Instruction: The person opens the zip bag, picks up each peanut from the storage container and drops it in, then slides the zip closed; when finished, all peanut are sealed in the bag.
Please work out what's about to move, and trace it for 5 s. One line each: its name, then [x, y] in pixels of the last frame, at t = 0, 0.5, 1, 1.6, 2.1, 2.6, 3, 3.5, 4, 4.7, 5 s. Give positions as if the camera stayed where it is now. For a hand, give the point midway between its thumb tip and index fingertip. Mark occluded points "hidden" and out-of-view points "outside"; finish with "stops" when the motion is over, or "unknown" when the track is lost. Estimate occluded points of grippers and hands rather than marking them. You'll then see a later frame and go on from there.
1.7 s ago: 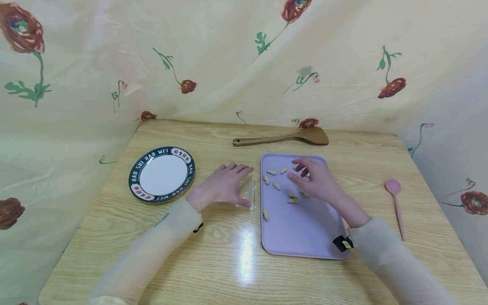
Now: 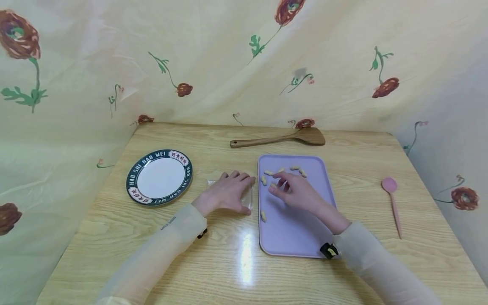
clear plastic zip bag: [243, 196] [245, 191] [249, 187] [252, 188] [254, 188] [255, 188] [258, 185] [259, 182] [260, 188] stops
left hand: [261, 195] [264, 188] [269, 185] [272, 185] [273, 186] [274, 186] [271, 171] [266, 172] [269, 176] [271, 181] [269, 182]
right hand: [278, 183] [276, 183] [273, 181] [270, 183] [269, 185] [270, 186] [272, 185] [271, 183] [271, 184] [267, 188] [267, 188]

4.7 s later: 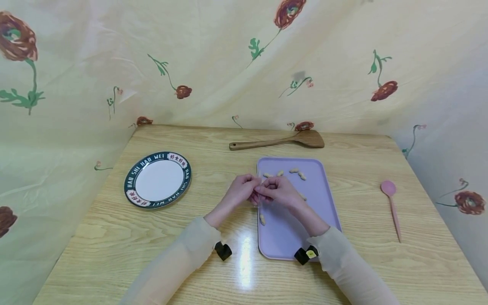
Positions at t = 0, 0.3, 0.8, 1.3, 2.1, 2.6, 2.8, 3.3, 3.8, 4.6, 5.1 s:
left hand: [270, 183] [269, 185] [267, 185] [268, 188] [268, 188] [267, 186] [266, 187] [262, 187] [255, 186] [247, 187] [249, 186]
right hand: [266, 190] [266, 191] [266, 189] [267, 189] [268, 189] [269, 186] [269, 187] [270, 186] [274, 186] stops

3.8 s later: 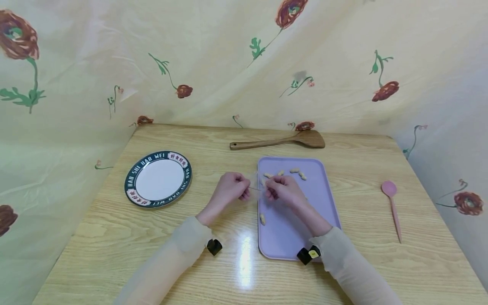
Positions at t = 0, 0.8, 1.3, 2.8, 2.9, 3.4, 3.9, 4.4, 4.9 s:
left hand: [256, 186] [247, 187] [250, 186] [268, 191] [268, 191] [267, 190] [265, 191] stops
right hand: [274, 186] [278, 188] [276, 188] [273, 188] [273, 188] [274, 190] [274, 191] [283, 183] [308, 169]

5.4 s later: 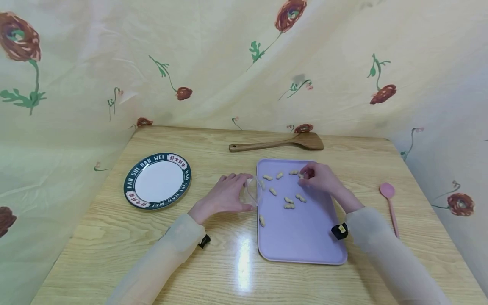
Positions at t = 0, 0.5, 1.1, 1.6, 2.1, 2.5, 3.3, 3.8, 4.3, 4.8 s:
peanut in shell: [301, 176] [302, 177] [296, 175] [281, 177] [266, 187] [261, 191] hidden hidden hidden hidden
right hand: [308, 178] [308, 179] [303, 177] [288, 180] [274, 191] [269, 194] [269, 194] [280, 182] [301, 171] [304, 173]

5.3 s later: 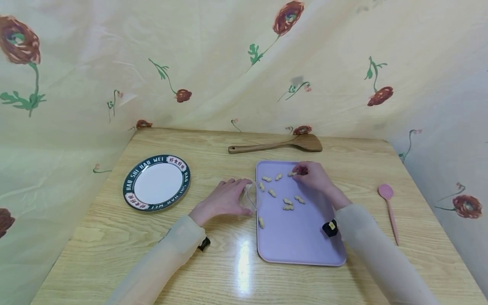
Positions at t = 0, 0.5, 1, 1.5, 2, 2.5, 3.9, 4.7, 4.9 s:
peanut in shell: [292, 174] [280, 179] [260, 193] [254, 199] hidden hidden hidden hidden hidden
peanut in shell: [300, 200] [300, 200] [300, 200] [300, 200] [300, 200] [300, 200] [300, 200] [288, 188] [279, 188]
right hand: [302, 175] [289, 180] [271, 196] [268, 200] [269, 198] [286, 184] [310, 202] [298, 192] [289, 191]

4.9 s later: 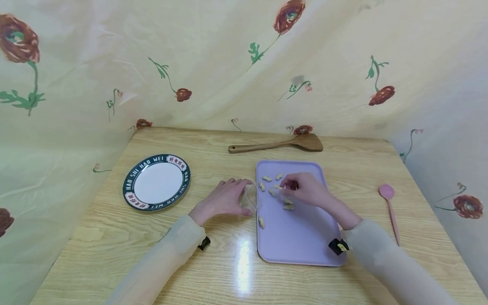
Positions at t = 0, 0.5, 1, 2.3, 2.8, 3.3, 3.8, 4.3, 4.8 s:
peanut in shell: [279, 188] [261, 194] [254, 198] hidden hidden hidden hidden hidden hidden
peanut in shell: [279, 177] [279, 177] [279, 177] [279, 177] [279, 177] [279, 177] [279, 177] [277, 177] [266, 189]
right hand: [290, 191] [273, 197] [270, 199] [285, 178] [290, 174] [289, 177] [289, 178] [288, 179] [276, 192]

